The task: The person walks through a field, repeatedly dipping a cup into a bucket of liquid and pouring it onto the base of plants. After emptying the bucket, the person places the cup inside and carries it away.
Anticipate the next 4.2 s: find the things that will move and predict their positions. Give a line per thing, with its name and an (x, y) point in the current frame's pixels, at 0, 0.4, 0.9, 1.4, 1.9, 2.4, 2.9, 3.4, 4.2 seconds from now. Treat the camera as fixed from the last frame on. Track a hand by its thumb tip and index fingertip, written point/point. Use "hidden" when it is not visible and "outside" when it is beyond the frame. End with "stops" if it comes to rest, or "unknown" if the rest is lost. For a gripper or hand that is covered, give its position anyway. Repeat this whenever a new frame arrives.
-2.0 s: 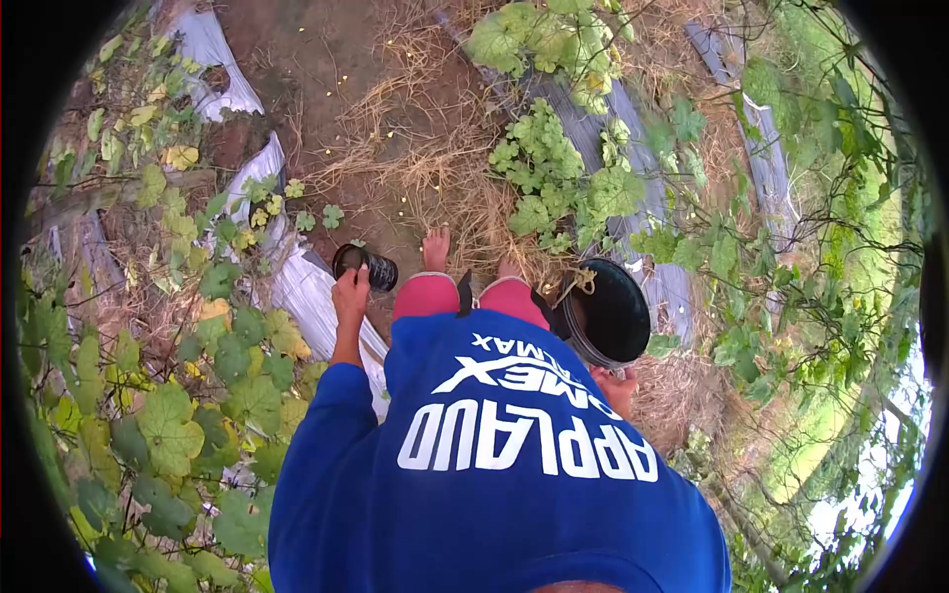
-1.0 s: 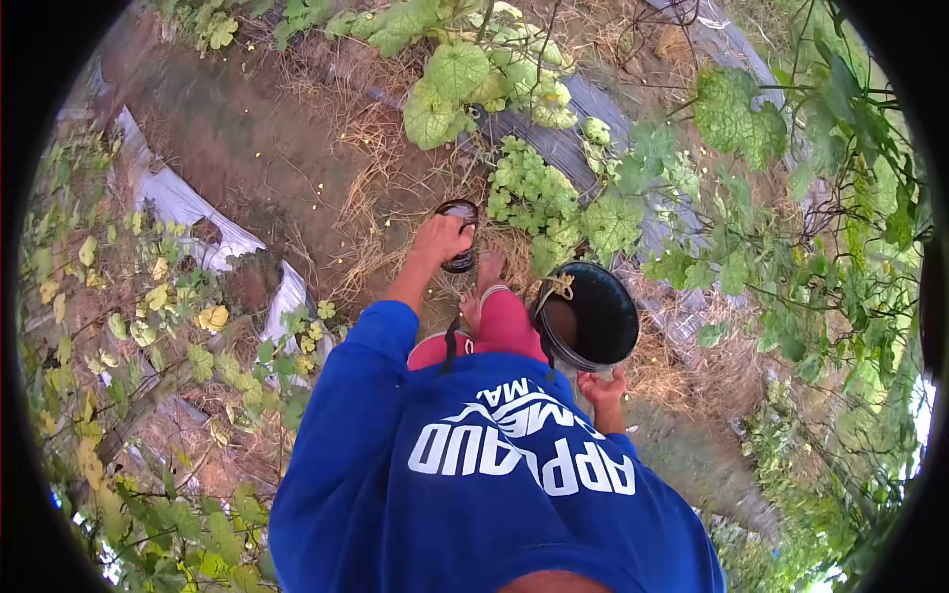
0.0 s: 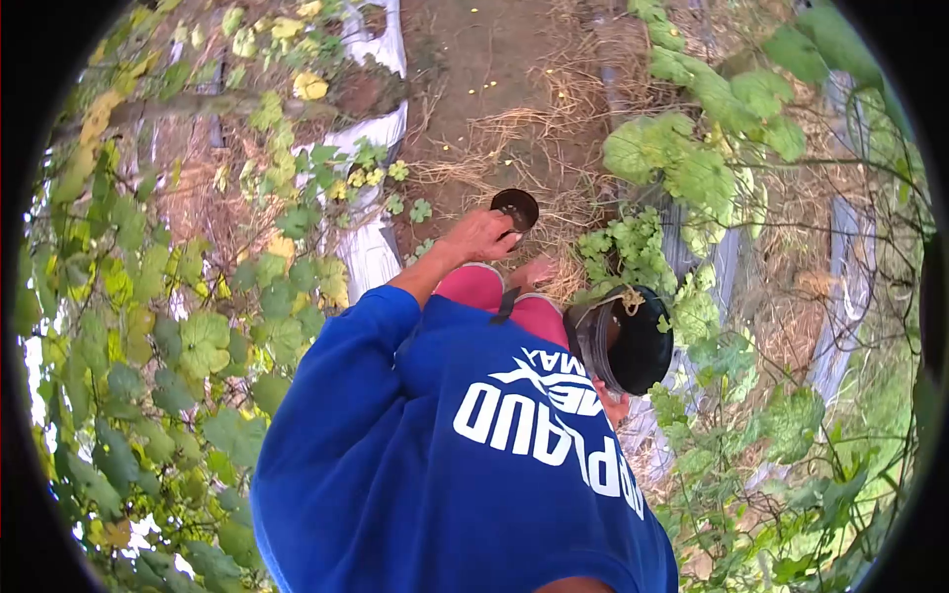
small black ribbed cup: (513, 212) (382, 261) (322, 240) (305, 182) outside outside outside outside outside
black bucket with rope: (618, 339) (619, 304) (579, 212) (516, 71) outside outside outside outside outside
left hand: (516, 239)/(503, 233) (387, 256)/(380, 265) (316, 212)/(315, 219) (303, 173)/(304, 187) (342, 0)/(339, 15) outside/(449, 1) outside outside outside
right hand: (626, 393)/(604, 377) (643, 347)/(623, 344) (645, 247)/(615, 258) (578, 56)/(561, 84) outside outside outside outside outside

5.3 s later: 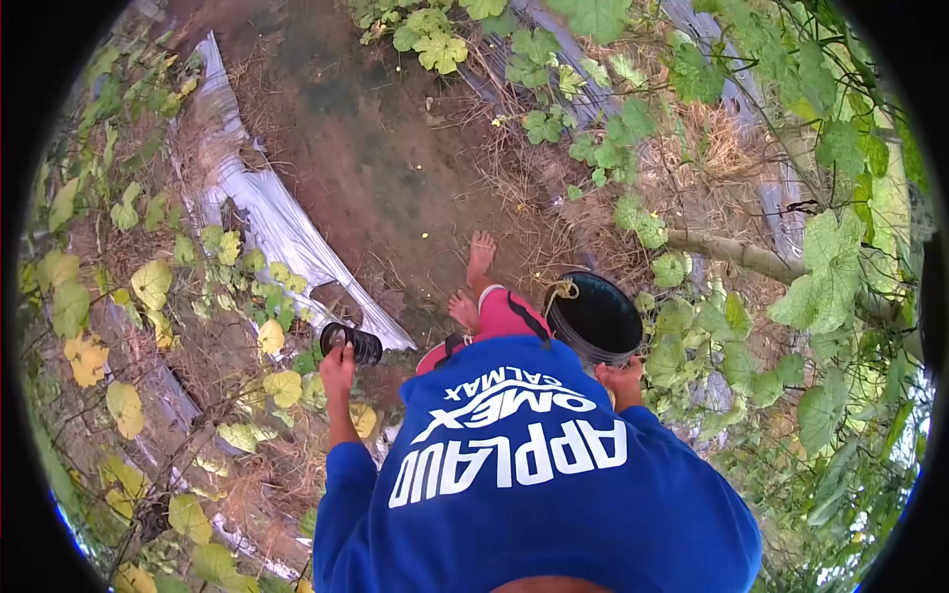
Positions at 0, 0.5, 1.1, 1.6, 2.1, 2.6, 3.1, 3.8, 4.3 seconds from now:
small black ribbed cup: (351, 344) (327, 241) (300, 133) (355, 21) outside (274, 16) (203, 38) (140, 56) (156, 43)
black bucket with rope: (593, 320) (587, 259) (557, 161) (500, 135) (472, 113) (431, 32) outside outside outside
left hand: (349, 345)/(346, 353) (322, 242)/(316, 260) (309, 127)/(306, 133) (375, 2)/(369, 6) outside (274, 17)/(272, 23) (205, 32)/(205, 42) (143, 41)/(138, 55) (156, 39)/(154, 48)
right hand: (633, 354)/(599, 362) (622, 294)/(592, 298) (611, 191)/(586, 197) (549, 166)/(518, 172) (505, 131)/(477, 147) (455, 30)/(449, 48) outside outside outside

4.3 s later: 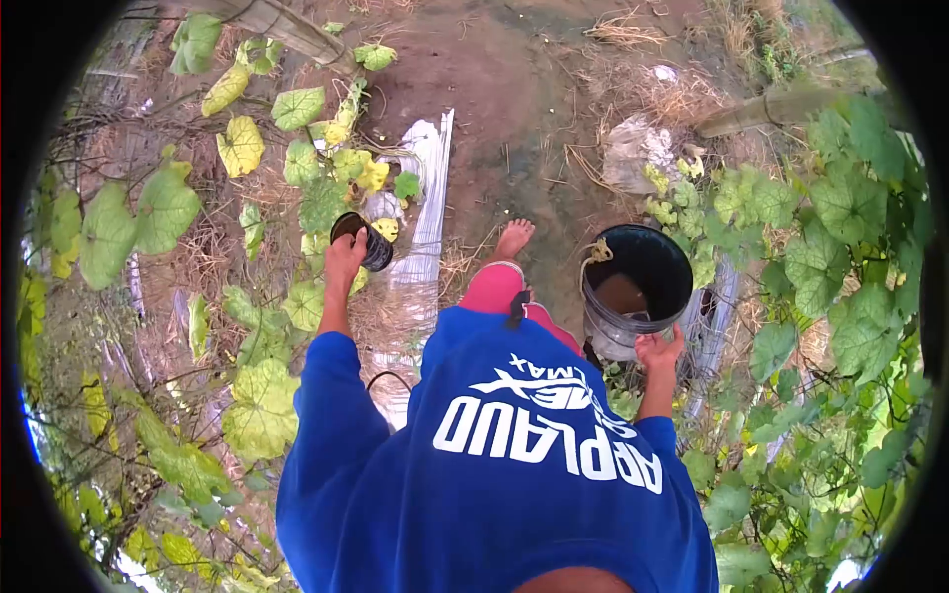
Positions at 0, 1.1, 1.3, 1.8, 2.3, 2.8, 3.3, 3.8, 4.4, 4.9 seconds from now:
small black ribbed cup: (363, 242) (532, 145) (583, 153) (671, 209) (692, 217) (679, 202) (683, 205) (682, 205) (669, 194) (643, 179)
black bucket with rope: (635, 289) (670, 222) (709, 256) (742, 299) (773, 301) (781, 288) (785, 282) (791, 278) (782, 265) (714, 327)
left hand: (366, 232)/(357, 243) (538, 156)/(526, 151) (579, 172)/(568, 165) (651, 220)/(651, 212) (674, 234)/(676, 223) (672, 219)/(669, 217) (668, 216)/(666, 217) (666, 213)/(663, 214) (650, 205)/(649, 202) (631, 192)/(625, 185)
right hand: (676, 323)/(653, 322) (734, 283)/(718, 281) (769, 334)/(752, 329) (789, 372)/(771, 361) (805, 342)/(786, 326) (805, 305)/(786, 291) (801, 284)/(784, 273) (804, 271)/(786, 259) (804, 275)/(788, 266) (745, 421)/(729, 403)

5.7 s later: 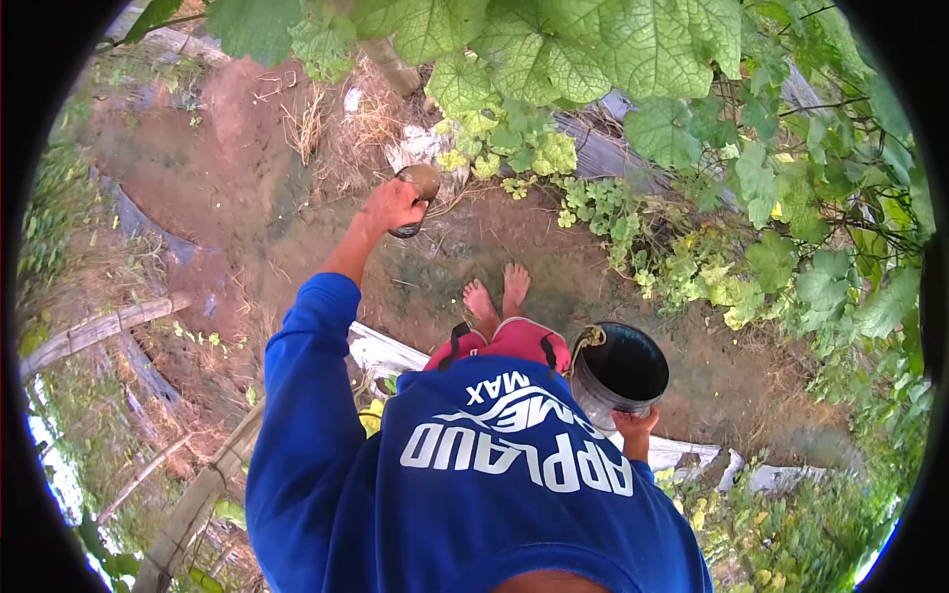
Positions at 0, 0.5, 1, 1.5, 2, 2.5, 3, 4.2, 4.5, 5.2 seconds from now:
small black ribbed cup: (412, 197) (388, 184) (331, 204) (265, 315) (234, 331) (195, 310) (157, 268) (104, 233) stops
black bucket with rope: (617, 374) (611, 349) (594, 264) (480, 185) (324, 160) (249, 135) (205, 131) (151, 115) (143, 119) (153, 131)
left hand: (422, 206)/(411, 201) (413, 161)/(396, 157) (339, 211)/(337, 218) (271, 314)/(277, 321) (230, 327)/(239, 332) (188, 310)/(197, 317) (154, 266)/(160, 270) (99, 230)/(103, 236) stops
right hand: (654, 404)/(629, 399) (640, 380)/(625, 380) (620, 293)/(627, 294) (521, 177)/(517, 193) (339, 128)/(348, 154) (250, 103)/(264, 123) (201, 111)/(212, 124) (149, 96)/(153, 104) (135, 102)/(141, 110) (143, 128)/(147, 137)

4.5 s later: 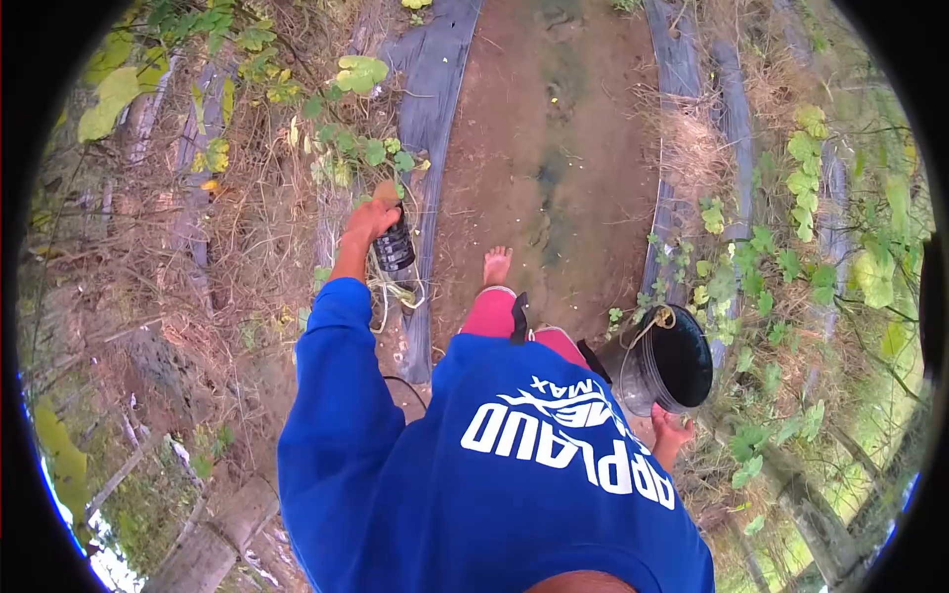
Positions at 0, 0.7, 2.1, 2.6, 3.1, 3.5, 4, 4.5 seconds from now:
small black ribbed cup: (391, 237) (398, 196) (709, 236) (706, 213) (513, 124) (474, 107) (465, 119) (474, 111)
black bucket with rope: (658, 360) (619, 403) (614, 385) (628, 367) (675, 319) (689, 259) (665, 195) (647, 194)
left hand: (396, 211)/(388, 214) (404, 190)/(393, 199) (732, 254)/(723, 236) (705, 223)/(690, 210) (526, 124)/(505, 125) (487, 105)/(469, 115) (477, 117)/(464, 128) (486, 110)/(472, 120)
right hand: (691, 420)/(670, 407) (622, 458)/(608, 443) (603, 428)/(596, 407) (629, 406)/(610, 387) (692, 372)/(671, 356) (737, 300)/(711, 295) (715, 246)/(685, 243) (701, 240)/(673, 236)

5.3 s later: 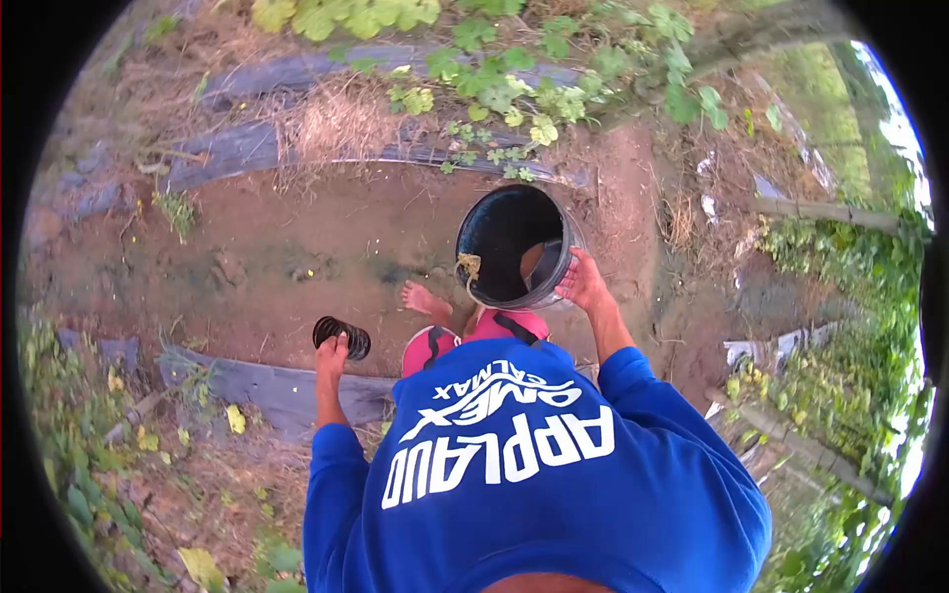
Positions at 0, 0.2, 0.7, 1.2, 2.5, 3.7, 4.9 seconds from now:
small black ribbed cup: (342, 338) (374, 305) (540, 236) (661, 255) (714, 217) (773, 282) (799, 344)
black bucket with rope: (519, 248) (574, 270) (666, 324) (725, 345) (786, 288) (721, 379) (738, 372)
left hand: (343, 334)/(340, 346) (370, 302)/(359, 313) (546, 229)/(523, 228) (659, 268)/(653, 255) (718, 256)/(727, 255) (773, 288)/(771, 281) (799, 343)/(799, 338)
right hand: (572, 247)/(559, 262) (612, 276)/(602, 283) (691, 341)/(684, 343) (734, 351)/(723, 363) (793, 260)/(772, 256) (724, 394)/(713, 382) (740, 386)/(736, 373)

